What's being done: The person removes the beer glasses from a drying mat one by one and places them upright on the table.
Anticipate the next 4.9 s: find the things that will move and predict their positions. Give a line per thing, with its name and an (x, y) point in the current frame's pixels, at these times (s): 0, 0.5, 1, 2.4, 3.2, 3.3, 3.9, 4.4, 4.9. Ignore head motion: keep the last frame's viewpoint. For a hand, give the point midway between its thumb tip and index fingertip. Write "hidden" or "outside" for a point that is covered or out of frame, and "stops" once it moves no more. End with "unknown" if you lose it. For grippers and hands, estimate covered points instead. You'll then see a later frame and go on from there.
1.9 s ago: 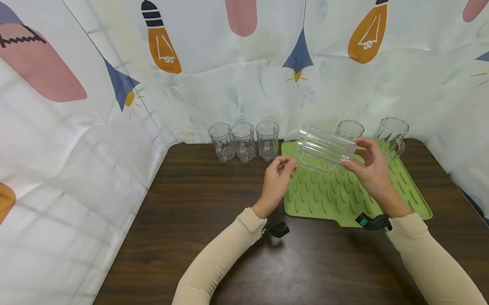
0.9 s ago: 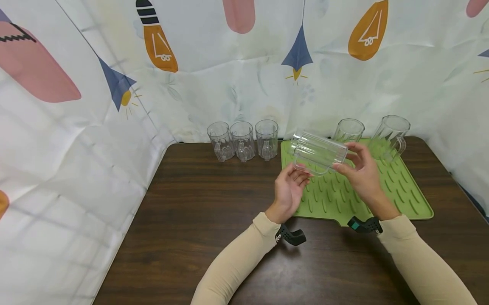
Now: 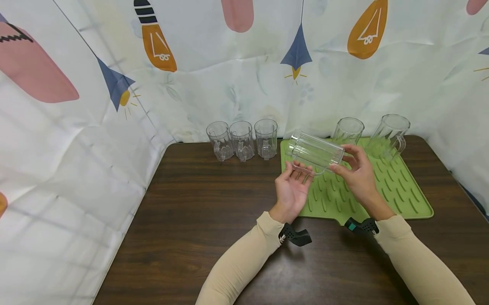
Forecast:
clear ribbed beer mug with handle: (316, 152) (317, 152) (315, 149) (304, 147) (295, 149) (293, 151) (277, 156) (260, 158) (245, 161)
left hand: (286, 162) (289, 162) (289, 161) (288, 161) (279, 165) (277, 166) (261, 172) (247, 174) (234, 175)
right hand: (330, 156) (331, 155) (330, 154) (368, 165) (380, 180) (381, 182) (391, 190) unknown

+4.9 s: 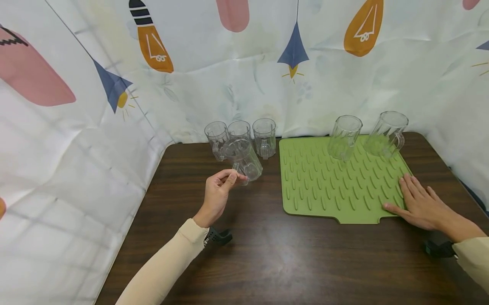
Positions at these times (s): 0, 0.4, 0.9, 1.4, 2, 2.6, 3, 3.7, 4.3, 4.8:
clear ribbed beer mug with handle: (243, 160) (232, 164) (222, 166) (216, 167) stops
left hand: (232, 175) (222, 177) (212, 180) (205, 181) (202, 181) (201, 181) (201, 181) (185, 170) (183, 152) (213, 141)

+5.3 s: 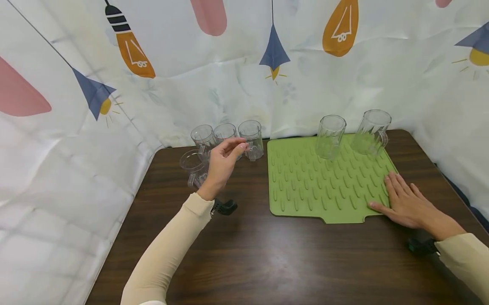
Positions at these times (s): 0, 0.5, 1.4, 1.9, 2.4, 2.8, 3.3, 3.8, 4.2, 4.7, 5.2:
left hand: (238, 143) (274, 145) (311, 143) (325, 140) (333, 146) (336, 148) (337, 149) (334, 148) (332, 147) (327, 149) (320, 153)

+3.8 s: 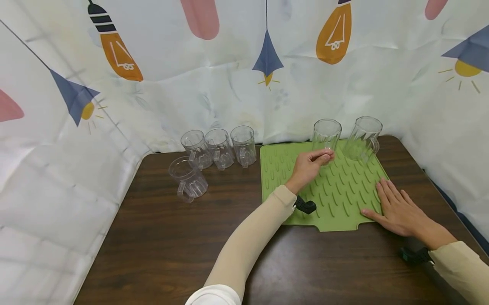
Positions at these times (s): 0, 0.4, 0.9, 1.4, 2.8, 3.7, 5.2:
clear ribbed beer mug with handle: (325, 140) (323, 139) (320, 141) (315, 144) (300, 147) (296, 153) (292, 162)
left hand: (328, 154) (325, 154) (321, 156) (314, 160) (291, 167) (290, 171) (285, 184)
right hand: (366, 197) (366, 197) (366, 197) (366, 197) (369, 180) (366, 159) (309, 156)

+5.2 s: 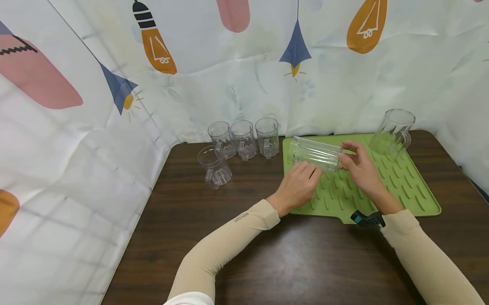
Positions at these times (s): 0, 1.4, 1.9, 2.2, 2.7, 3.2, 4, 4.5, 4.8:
clear ribbed beer mug with handle: (316, 154) (317, 152) (322, 147) (325, 145) (324, 143) (324, 143) (318, 148) stops
left hand: (309, 175) (312, 173) (304, 165) (297, 161) (295, 156) (298, 157) (290, 157) stops

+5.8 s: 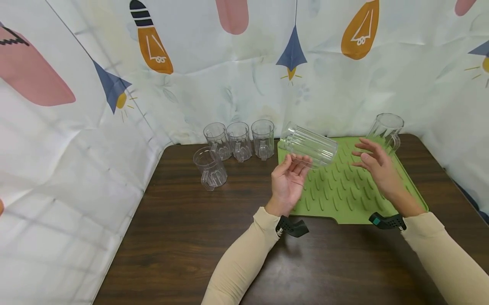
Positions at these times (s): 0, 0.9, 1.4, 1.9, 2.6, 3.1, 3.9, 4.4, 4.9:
clear ribbed beer mug with handle: (309, 146) (298, 145) (286, 150) (273, 156) (254, 163) (245, 168) (238, 168) stops
left hand: (286, 156) (281, 156) (274, 160) (264, 166) (246, 175) (236, 180) (229, 181) stops
right hand: (356, 147) (378, 173) (380, 183) (380, 189) stops

